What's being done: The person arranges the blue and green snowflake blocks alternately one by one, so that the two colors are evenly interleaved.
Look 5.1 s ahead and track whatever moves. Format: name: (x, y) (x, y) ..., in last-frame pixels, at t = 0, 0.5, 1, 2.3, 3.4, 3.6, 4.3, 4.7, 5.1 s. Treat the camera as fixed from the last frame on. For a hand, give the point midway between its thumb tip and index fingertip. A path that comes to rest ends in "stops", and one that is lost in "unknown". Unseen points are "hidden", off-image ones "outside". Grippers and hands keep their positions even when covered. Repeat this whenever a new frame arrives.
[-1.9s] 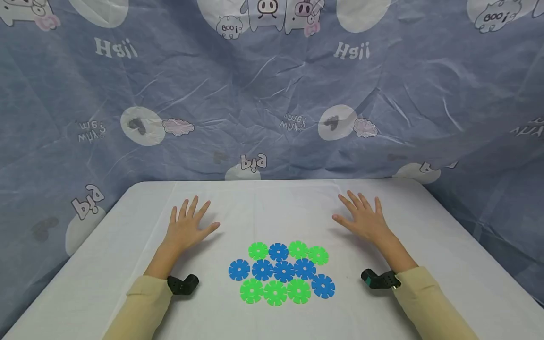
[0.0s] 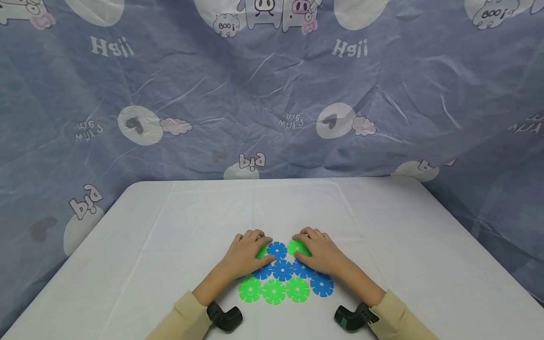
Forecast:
blue snowflake block: (277, 250) (277, 251) (276, 249) (225, 224) (214, 229) stops
left hand: (280, 249) (280, 251) (279, 249) (232, 224) (220, 228) stops

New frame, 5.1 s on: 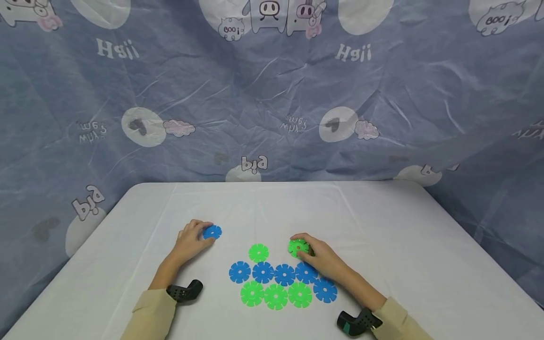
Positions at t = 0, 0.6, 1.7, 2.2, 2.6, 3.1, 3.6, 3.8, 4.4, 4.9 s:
green snowflake block: (298, 248) (298, 248) (290, 245) (262, 236) (242, 231) (238, 232) (236, 233) stops
right hand: (300, 247) (299, 246) (293, 241) (265, 232) (247, 227) (245, 230) (244, 237) (242, 237) (242, 237) (243, 257)

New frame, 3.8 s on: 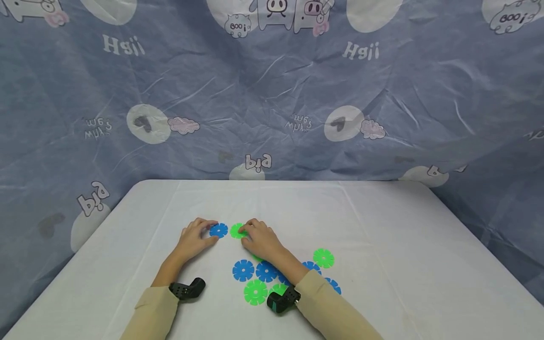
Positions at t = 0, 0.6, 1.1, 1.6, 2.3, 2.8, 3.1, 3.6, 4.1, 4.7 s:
blue snowflake block: (243, 270) (243, 270) (243, 270) (243, 270) (243, 270) (243, 270) (242, 269) (246, 254) (256, 234) (258, 232)
right hand: (246, 236) (246, 236) (247, 256) (248, 263) (247, 269) (247, 268) (246, 268) (250, 251) (262, 231) (267, 229)

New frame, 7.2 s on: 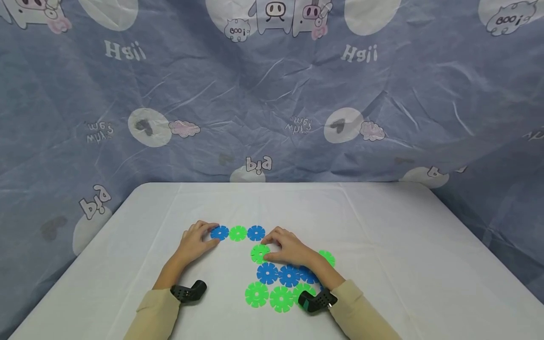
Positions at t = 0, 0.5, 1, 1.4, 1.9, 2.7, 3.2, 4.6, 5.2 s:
green snowflake block: (260, 254) (264, 250) (276, 234) stops
right hand: (268, 252) (271, 248) (284, 230) (285, 230) (283, 232) (282, 238) (281, 237) (269, 265) (269, 273)

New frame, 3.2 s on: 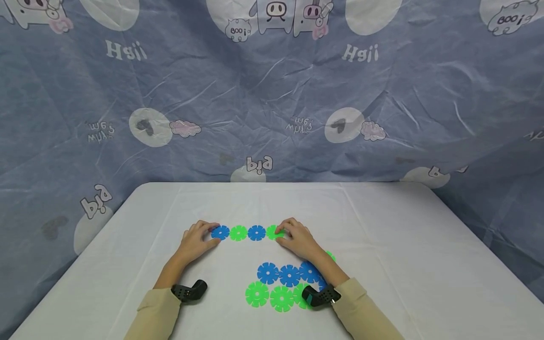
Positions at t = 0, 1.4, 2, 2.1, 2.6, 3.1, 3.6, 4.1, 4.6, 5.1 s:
blue snowflake block: (268, 273) (268, 273) (268, 273) (267, 273) (267, 271) (268, 267) (275, 250) (296, 231) stops
right hand: (281, 237) (269, 265) (270, 273) (270, 273) (270, 272) (271, 267) (279, 246) (301, 229) stops

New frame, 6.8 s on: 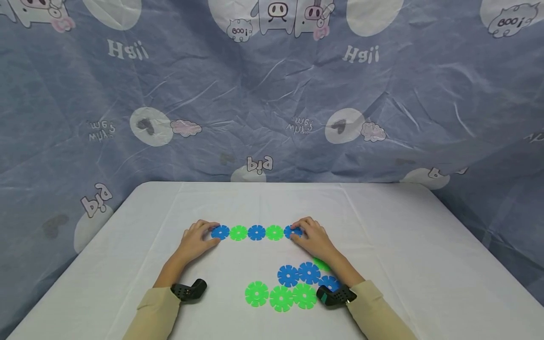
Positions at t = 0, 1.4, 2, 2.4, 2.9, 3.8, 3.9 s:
green snowflake block: (257, 294) (257, 294) (257, 294) (257, 293) (261, 291) (300, 232) (306, 229)
right hand: (296, 232) (263, 294) (263, 293) (264, 293) (268, 289) (308, 228) (314, 225)

